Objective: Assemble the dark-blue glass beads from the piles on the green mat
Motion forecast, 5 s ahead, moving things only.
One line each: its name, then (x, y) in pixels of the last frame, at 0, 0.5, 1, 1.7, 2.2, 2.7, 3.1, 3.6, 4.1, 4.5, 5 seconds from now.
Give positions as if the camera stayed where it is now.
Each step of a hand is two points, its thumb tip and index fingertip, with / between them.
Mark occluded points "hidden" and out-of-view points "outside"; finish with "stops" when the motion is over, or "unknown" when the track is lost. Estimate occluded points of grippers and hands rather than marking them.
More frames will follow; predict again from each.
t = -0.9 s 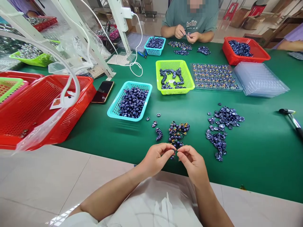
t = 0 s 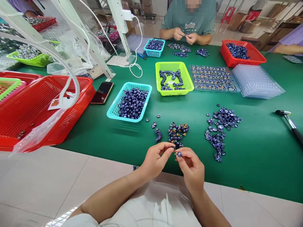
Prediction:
dark-blue bead with metal pin: (178, 154) (175, 157) (175, 157) (175, 157) (175, 158) (179, 161) (175, 154) stops
dark-blue bead cap: (219, 160) (219, 160) (219, 160) (219, 160) (219, 160) (219, 160) (218, 156) (186, 155) (177, 152) stops
left hand: (172, 148)/(175, 148) (174, 153)/(178, 151) (173, 154)/(179, 151) (173, 155)/(179, 152) (173, 156)/(178, 153) (177, 157)/(181, 157) (173, 151)/(176, 151) (178, 150)/(179, 148) (175, 152)/(176, 150) (174, 153)/(176, 149) (172, 155)/(179, 150)
right hand: (179, 157)/(179, 156) (181, 161)/(177, 157) (180, 160)/(176, 155) (180, 158)/(175, 155) (178, 156)/(176, 156) (183, 159)/(180, 160) (215, 155)/(216, 153) (190, 157)/(185, 152) (178, 156)/(178, 153) (178, 157)/(176, 153) (178, 156)/(175, 151)

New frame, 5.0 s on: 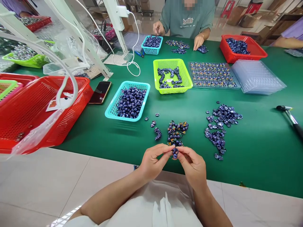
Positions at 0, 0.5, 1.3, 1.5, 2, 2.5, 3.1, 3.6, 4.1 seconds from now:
dark-blue bead with metal pin: (175, 154) (174, 160) (174, 161) (177, 163) (177, 165) (171, 150) hidden hidden hidden
dark-blue bead cap: (175, 151) (174, 155) (176, 155) (176, 157) (175, 160) hidden hidden hidden hidden
left hand: (171, 153)/(178, 149) (172, 156)/(177, 155) (175, 155)/(169, 150) (176, 165)/(177, 144) (178, 168)/(182, 154) (170, 154)/(170, 153) (149, 120)/(150, 113) (174, 151)/(180, 145) (178, 150)/(181, 147)
right hand: (178, 154)/(175, 149) (175, 156)/(171, 151) (176, 159)/(170, 151) (177, 161)/(171, 156) (176, 165)/(171, 164) (172, 154)/(169, 143) (185, 148)/(183, 143) (186, 147)/(184, 142) (182, 152)/(181, 145)

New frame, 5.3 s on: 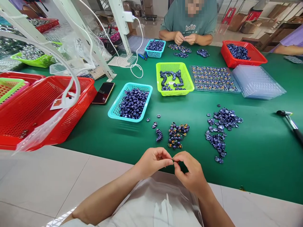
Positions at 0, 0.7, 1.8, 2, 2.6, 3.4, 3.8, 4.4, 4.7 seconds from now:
dark-blue bead with metal pin: (173, 161) (174, 159) (172, 160) (172, 161) (173, 155) (173, 154) (170, 154) (172, 154) (173, 153)
dark-blue bead shell: (158, 139) (155, 139) (171, 149) (171, 150) (172, 154) hidden hidden hidden hidden
left hand: (174, 163)/(171, 162) (156, 141)/(157, 138) (174, 154)/(171, 149) (173, 154)/(174, 147) (174, 158)/(175, 154) (173, 157)/(177, 151) (171, 152)/(172, 150) (173, 153)/(175, 150) (175, 152)/(177, 149)
right hand: (176, 163)/(174, 163) (178, 161)/(177, 164) (175, 161)/(173, 162) (176, 162)/(174, 163) (176, 154)/(176, 158) (175, 153)/(177, 157) (175, 160)/(176, 153) (176, 158)/(172, 154) (178, 156)/(174, 154)

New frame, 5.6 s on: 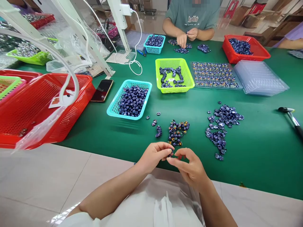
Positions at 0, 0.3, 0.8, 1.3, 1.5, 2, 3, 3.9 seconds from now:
dark-blue bead with metal pin: (171, 154) (171, 154) (175, 156) (174, 156) (174, 155) (175, 156) (178, 155) (170, 149)
dark-blue bead cap: hidden hidden hidden hidden hidden (217, 156) (219, 157) (209, 153)
left hand: (173, 150)/(174, 151) (173, 149)/(174, 150) (175, 153)/(177, 150) (173, 153)/(178, 149) (172, 153)/(179, 149) (172, 154)/(177, 150) (176, 152)/(180, 150) (170, 145)/(172, 143)
right hand: (179, 161)/(167, 161) (177, 162)/(168, 160) (181, 157)/(176, 152) (180, 156)/(175, 151) (180, 156)/(175, 150) (179, 155)/(175, 154) (219, 158)/(218, 154) (206, 151)/(207, 152)

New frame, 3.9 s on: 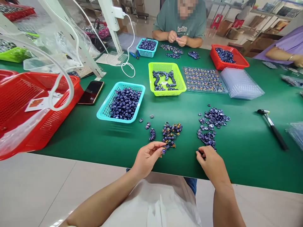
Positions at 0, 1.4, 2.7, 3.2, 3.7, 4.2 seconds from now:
dark-blue bead with metal pin: (163, 151) (161, 148) (165, 154) (169, 154) (166, 158) (167, 159)
dark-blue bead cap: (201, 153) (163, 145) (167, 149) (169, 149) (167, 153) (168, 153)
left hand: (164, 148)/(166, 145) (164, 145)/(164, 144) (166, 151)/(167, 147) (166, 156)/(171, 149) (164, 155)/(169, 153) (167, 153)/(163, 149)
right hand: (198, 151)/(199, 153) (167, 156)/(164, 153) (170, 153)/(168, 146) (170, 152)/(169, 146) (168, 154)/(165, 149) (169, 157)/(163, 148)

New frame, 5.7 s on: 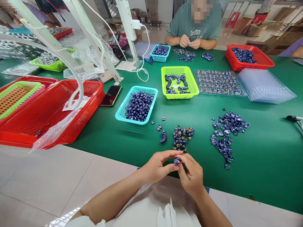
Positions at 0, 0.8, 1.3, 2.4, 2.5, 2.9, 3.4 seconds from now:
dark-blue bead with metal pin: hidden (183, 150) (182, 150) (180, 157) (179, 159) (177, 161) (181, 165)
left hand: (179, 168)/(183, 153) (141, 111)/(141, 105) (177, 151)/(183, 148) (179, 156)/(177, 155) (180, 158)/(177, 157) (180, 162)/(178, 156) (165, 148)/(165, 140)
right hand: (179, 162)/(174, 157) (204, 158)/(200, 152) (186, 152)/(184, 152) (177, 163)/(180, 154) (176, 164)/(177, 154) (180, 164)/(175, 162) (185, 166)/(184, 169)

